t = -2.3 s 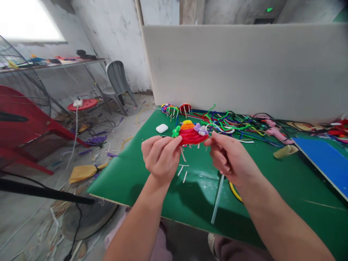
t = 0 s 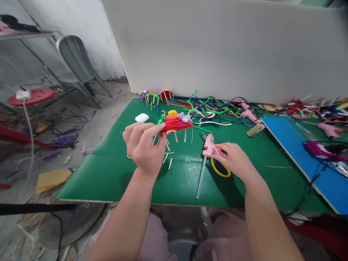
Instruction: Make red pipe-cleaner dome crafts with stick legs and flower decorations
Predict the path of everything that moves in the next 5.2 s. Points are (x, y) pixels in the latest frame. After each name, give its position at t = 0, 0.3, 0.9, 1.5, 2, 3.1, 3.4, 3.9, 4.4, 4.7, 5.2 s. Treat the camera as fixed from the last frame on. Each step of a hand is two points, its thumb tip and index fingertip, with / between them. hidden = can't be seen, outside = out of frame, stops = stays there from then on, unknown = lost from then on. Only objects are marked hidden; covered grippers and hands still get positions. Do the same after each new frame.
red pipe-cleaner dome with flowers: (176, 123) (185, 125) (184, 127) (184, 127) (192, 134) (193, 135) (193, 135) (193, 135) (178, 129) (167, 124) (162, 122)
pink hot glue gun: (210, 148) (211, 148) (254, 137) (199, 173) (201, 174) (201, 172) (201, 171) (201, 171) (210, 172) (219, 147) (209, 151)
left hand: (162, 129)/(164, 126) (170, 131)/(173, 129) (172, 132)/(173, 130) (171, 134)/(174, 132) (176, 137)/(182, 134) (178, 137)/(183, 135) (177, 137)/(183, 136) (178, 136)/(185, 135) (164, 130)/(167, 127) (152, 127)/(153, 123) (144, 124)/(147, 121)
right hand: (212, 154)/(213, 147) (215, 156)/(216, 148) (234, 145)/(242, 142) (203, 168)/(201, 167) (207, 169)/(204, 169) (208, 166)/(207, 171) (208, 165)/(207, 171) (208, 165)/(207, 170) (213, 170)/(209, 166) (222, 155)/(223, 148) (209, 156)/(209, 149)

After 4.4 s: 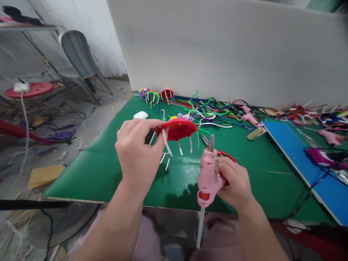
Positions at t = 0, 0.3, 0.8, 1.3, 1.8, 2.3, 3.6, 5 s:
red pipe-cleaner dome with flowers: (178, 128) (166, 123) (160, 120) (159, 120) (157, 120) (157, 121) (173, 124) (192, 131)
pink hot glue gun: (210, 176) (220, 149) (211, 153) (216, 144) stops
short white stick leg: (167, 164) (167, 164) (167, 164) (167, 164) hidden hidden (197, 154) (214, 156)
left hand: (162, 129)/(166, 125) (150, 124)/(151, 121) (142, 122)/(144, 118) (141, 122)/(143, 118) (145, 120)/(144, 118) (143, 120)/(144, 119) (161, 127)/(165, 125) (179, 139)/(185, 136)
right hand: (213, 173)/(208, 169) (222, 158)/(223, 150) (209, 158)/(209, 151) (168, 168)/(168, 168) (167, 168)/(169, 168) (168, 166)/(168, 170) (198, 150)/(197, 153) (211, 158)/(212, 161)

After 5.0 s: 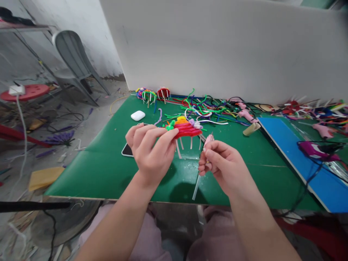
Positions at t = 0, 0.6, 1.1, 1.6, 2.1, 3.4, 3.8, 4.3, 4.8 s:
red pipe-cleaner dome with flowers: (185, 128) (192, 133) (194, 134) stops
left hand: (173, 136)/(179, 132) (178, 141)/(186, 139) (181, 143)/(189, 140) (183, 143)/(190, 141) (184, 143)/(190, 141) (185, 144)/(191, 142) stops
right hand: (203, 152)/(204, 155) (202, 149)/(200, 151) (204, 147)/(203, 152) (204, 147)/(203, 152) (204, 146)/(203, 151) (205, 145)/(203, 148) (204, 144)/(204, 147) (205, 146)/(204, 148) (205, 146)/(204, 150)

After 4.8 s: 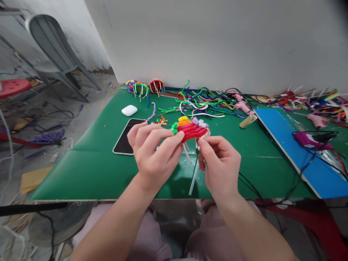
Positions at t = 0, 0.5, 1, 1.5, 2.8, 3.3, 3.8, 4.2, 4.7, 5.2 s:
red pipe-cleaner dome with flowers: (190, 129) (191, 129) (191, 129) (190, 129) (190, 129) (188, 128) (187, 129) (187, 129) (187, 129) (181, 128)
short white stick leg: (197, 144) (198, 144) (198, 144) (198, 145) (197, 144) (197, 144) (197, 144) (196, 145) (197, 146) (192, 149)
left hand: (179, 139)/(183, 139) (179, 140)/(183, 140) (179, 139)/(184, 139) (179, 138)/(183, 139) (179, 138)/(184, 137) (178, 137)/(181, 135) (178, 139)/(182, 138) (178, 139)/(183, 137) (176, 138)/(182, 138) (166, 136)/(175, 141)
right hand: (200, 140)/(199, 145) (201, 140)/(201, 145) (198, 140)/(198, 142) (198, 140)/(199, 140) (198, 141)/(198, 140) (199, 140)/(197, 140) (198, 141)/(197, 142) (198, 142)/(198, 144) (200, 142)/(197, 147) (204, 142)/(189, 152)

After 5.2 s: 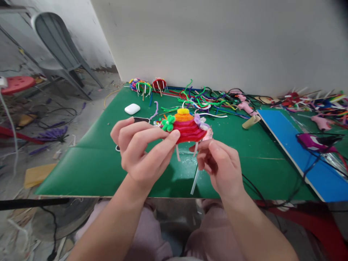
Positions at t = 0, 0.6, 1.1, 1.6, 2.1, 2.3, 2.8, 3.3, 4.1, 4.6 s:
red pipe-cleaner dome with flowers: (186, 127) (180, 125) (174, 120) (181, 124) (186, 127) (185, 126) (176, 120) (174, 118) (178, 121) (189, 129)
short white stick leg: (196, 148) (190, 147) (184, 143) (192, 146) (196, 149) (195, 147) (186, 139) (184, 138) (188, 141) (197, 147)
left hand: (171, 134)/(180, 139) (161, 133)/(172, 136) (156, 131)/(165, 130) (165, 134)/(174, 135) (170, 135)/(180, 138) (170, 134)/(178, 135) (164, 129)/(170, 128) (163, 127)/(168, 126) (166, 129)/(169, 131) (176, 136)/(183, 138)
right hand: (208, 142)/(193, 151) (213, 139)/(204, 157) (222, 129)/(226, 140) (225, 141)/(231, 147) (200, 150)/(195, 148) (228, 156)/(224, 153) (221, 125)/(217, 129) (218, 125)/(212, 141) (209, 136)/(208, 140) (199, 145)/(197, 144)

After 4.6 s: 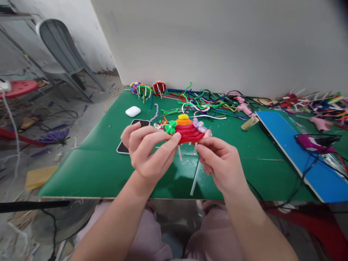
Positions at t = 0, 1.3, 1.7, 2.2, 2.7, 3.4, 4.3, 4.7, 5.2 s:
red pipe-cleaner dome with flowers: (187, 130) (189, 131) (190, 132) (188, 130) (186, 126) (195, 132) (196, 134) (200, 131) (198, 132)
short white stick leg: (195, 148) (198, 149) (198, 149) (197, 148) (191, 145) (198, 151) (198, 145) (201, 141) (197, 145)
left hand: (175, 137)/(182, 139) (177, 138)/(183, 140) (176, 138)/(183, 141) (175, 138)/(181, 139) (173, 134)/(174, 134) (180, 137)/(184, 136) (182, 137)/(185, 133) (187, 142)/(188, 138) (200, 145)/(197, 148)
right hand: (197, 146)/(195, 146) (199, 146)/(199, 144) (199, 145)/(199, 147) (202, 144)/(199, 146) (211, 137)/(211, 131) (211, 139)/(210, 138) (212, 137)/(209, 135) (215, 134)/(214, 133) (211, 138)/(211, 137)

